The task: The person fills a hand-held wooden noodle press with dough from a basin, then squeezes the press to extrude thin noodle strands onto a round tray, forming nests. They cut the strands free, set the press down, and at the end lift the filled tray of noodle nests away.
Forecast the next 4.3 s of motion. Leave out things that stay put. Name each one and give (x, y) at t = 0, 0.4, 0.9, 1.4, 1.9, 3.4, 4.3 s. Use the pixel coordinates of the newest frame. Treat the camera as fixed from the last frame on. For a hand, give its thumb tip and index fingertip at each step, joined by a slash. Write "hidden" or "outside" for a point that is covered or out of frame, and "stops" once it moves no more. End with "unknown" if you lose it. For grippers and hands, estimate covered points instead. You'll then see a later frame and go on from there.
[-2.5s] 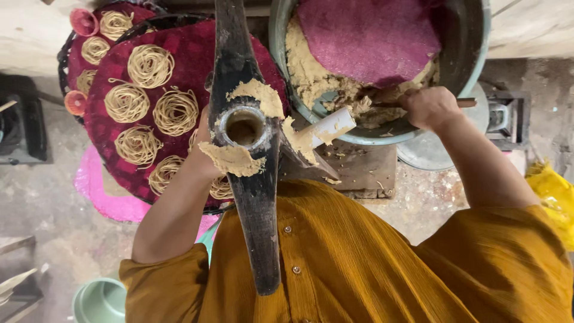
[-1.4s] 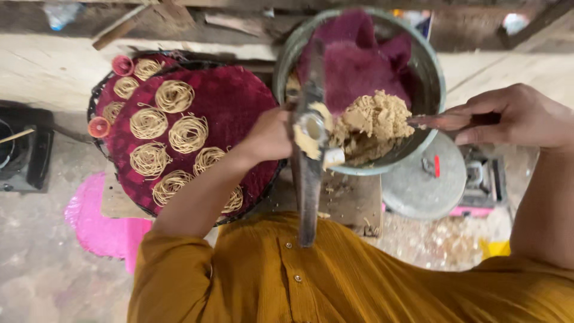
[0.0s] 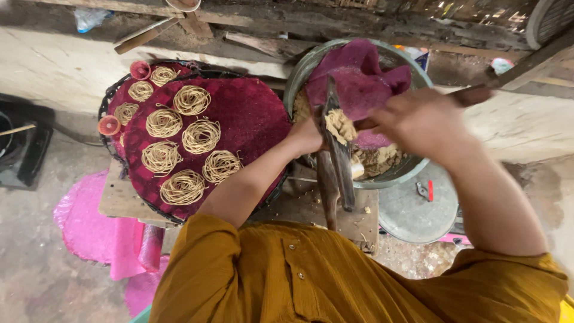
dark wooden press half with barrel: (337, 136) (320, 137) (319, 151) (316, 129) (321, 118) (257, 70) (289, 103)
wooden press half with white plunger: (334, 175) (333, 174) (332, 181) (330, 167) (335, 166) (316, 143) (329, 99)
long wooden spatula: (413, 109) (411, 113) (421, 128) (388, 149) (388, 134) (385, 152) (361, 154)
left hand: (334, 133)/(326, 122) (318, 131)/(315, 126) (318, 147)/(314, 143) (319, 133)/(315, 124) (320, 124)/(317, 118) (287, 88)/(298, 71) (268, 96)/(283, 72)
right hand: (382, 116)/(376, 111) (416, 127)/(429, 114) (372, 142)/(378, 141) (379, 160)/(389, 152) (378, 150)/(385, 147) (376, 160)/(385, 155) (350, 162)/(355, 158)

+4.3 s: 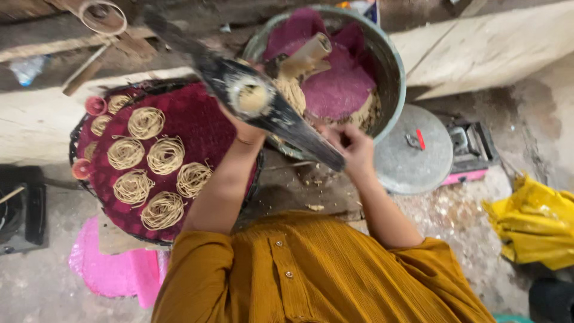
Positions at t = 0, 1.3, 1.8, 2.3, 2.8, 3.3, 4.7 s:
dark wooden press half with barrel: (249, 97) (68, 212) (177, 159) (155, 248) (214, 159) (224, 144) (252, 133)
wooden press half with white plunger: (289, 81) (203, 140) (289, 164) (280, 90) (259, 109) (252, 128) (291, 105)
long wooden spatula: (327, 130) (374, 122) stops
round tray with dark red cloth: (175, 160) (175, 160) (175, 160) (175, 160) (175, 160) (175, 160) (215, 144)
left hand: (225, 96)/(233, 66) (107, 187)/(84, 169) (241, 149)/(202, 115) (187, 254)/(188, 207) (227, 166)/(213, 147) (246, 153)/(229, 134) (262, 150)/(247, 98)
right hand: (329, 138)/(333, 132) (342, 176)/(328, 172) (345, 131)/(278, 168) (278, 114)/(263, 53) (265, 146)/(241, 62) (281, 169)/(240, 91) (333, 165)/(285, 137)

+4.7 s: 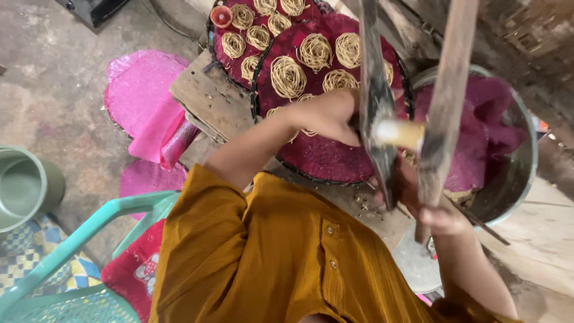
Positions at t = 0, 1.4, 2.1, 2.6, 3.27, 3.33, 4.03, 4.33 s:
dark wooden press half with barrel: (376, 124) (375, 147) (364, 169) (362, 151) (389, 128) (386, 124) (383, 139) (374, 124)
wooden press half with white plunger: (435, 139) (417, 151) (406, 185) (393, 160) (426, 132) (421, 130) (419, 145) (406, 127)
left hand: (364, 143)/(402, 96) (323, 26)/(379, 47) (301, 45)/(332, 71) (331, 36)/(350, 53) (362, 9)/(396, 35) (359, 5)/(389, 32) (355, 9)/(373, 30) outside/(355, 19)
right hand: (425, 216)/(387, 152) (443, 217)/(408, 192) (437, 247)/(409, 221) (409, 218)/(395, 191) (447, 186)/(412, 168) (439, 178)/(406, 165) (438, 198)/(423, 187) (424, 187)/(417, 177)

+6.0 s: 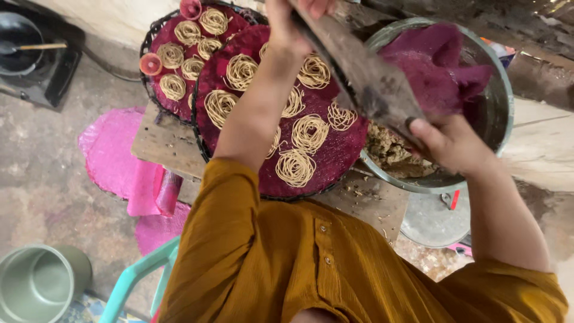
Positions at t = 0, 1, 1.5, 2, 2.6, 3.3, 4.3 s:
dark wooden press half with barrel: (359, 94) (363, 114) (367, 116) (423, 102) (424, 125) (426, 105) (389, 140)
wooden press half with white plunger: (384, 90) (387, 117) (392, 113) (444, 96) (441, 119) (449, 110) (545, 163)
left hand: outside/(302, 2) (326, 27)/(353, 40) (351, 91)/(343, 110) (352, 96)/(339, 76) (197, 85)/(194, 58) (399, 110)/(406, 95) (385, 113)/(397, 115)
right hand: (418, 126)/(416, 139) (413, 153)/(408, 160) (416, 151)/(408, 153) (454, 139)/(435, 143) (429, 157)/(426, 154) (467, 114)/(441, 108) outside

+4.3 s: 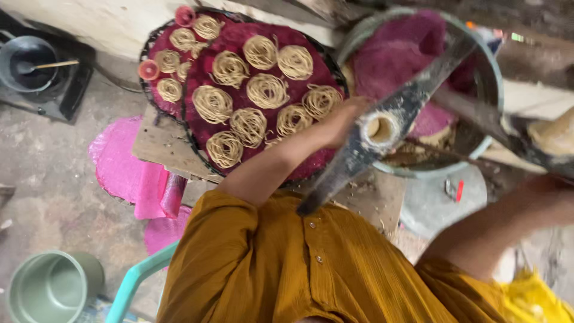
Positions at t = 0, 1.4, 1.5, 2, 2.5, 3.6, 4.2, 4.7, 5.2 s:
dark wooden press half with barrel: (380, 129) (294, 140) (297, 141) (298, 144) (300, 151) (341, 137) (383, 135) (371, 119) (386, 123)
wooden press half with white plunger: (534, 139) (362, 155) (364, 156) (357, 154) (360, 159) (363, 155) (383, 153) (367, 151) (378, 157)
long wooden spatula: (453, 154) (468, 156) (467, 159) (475, 155) (446, 168) (510, 163) outside (567, 117) (528, 116)
left hand: (375, 102)/(388, 104) (298, 100)/(336, 107) (300, 101)/(338, 108) (297, 102)/(332, 110) (296, 105)/(328, 116) (337, 109)/(347, 118) (378, 119)/(374, 123) (366, 114)/(364, 104) (374, 108)/(377, 109)
right hand: outside (452, 163)/(451, 170) (449, 165)/(447, 171) (451, 161)/(444, 160) (421, 171)/(419, 168) (492, 182)/(485, 168) (473, 119)/(458, 99) (524, 125)/(541, 109) (453, 117)/(448, 114)

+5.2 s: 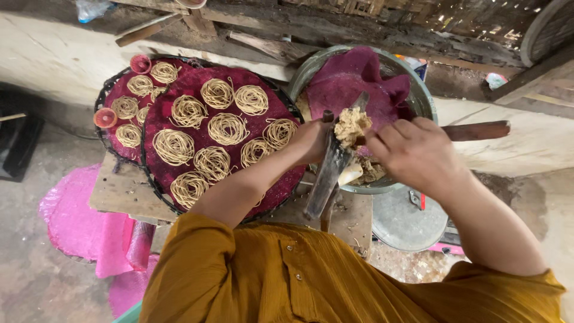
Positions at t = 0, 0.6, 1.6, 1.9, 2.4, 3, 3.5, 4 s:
dark wooden press half with barrel: (339, 146) (338, 147) (331, 144) (321, 133) (336, 140) (334, 119) (342, 131) (349, 134)
wooden press half with white plunger: (337, 178) (321, 173) (328, 171) (322, 170) (331, 170) (338, 166) (337, 168) (337, 176)
long wooden spatula: (426, 135) (445, 122) (425, 121) (447, 118) (430, 121) (368, 146) (400, 147) (389, 148)
left hand: (327, 134)/(329, 134) (324, 134)/(327, 133) (324, 136)/(323, 136) (320, 126)/(317, 125) (325, 136)/(325, 131) (329, 119)/(327, 115) (334, 129)/(333, 128) (341, 132)/(339, 134)
right hand: (386, 137)/(381, 136) (402, 129)/(401, 128) (386, 133)/(388, 129) (409, 116)/(418, 113) (387, 132)/(385, 124) (375, 158)/(372, 159) (400, 156)/(406, 152) (388, 155)/(393, 157)

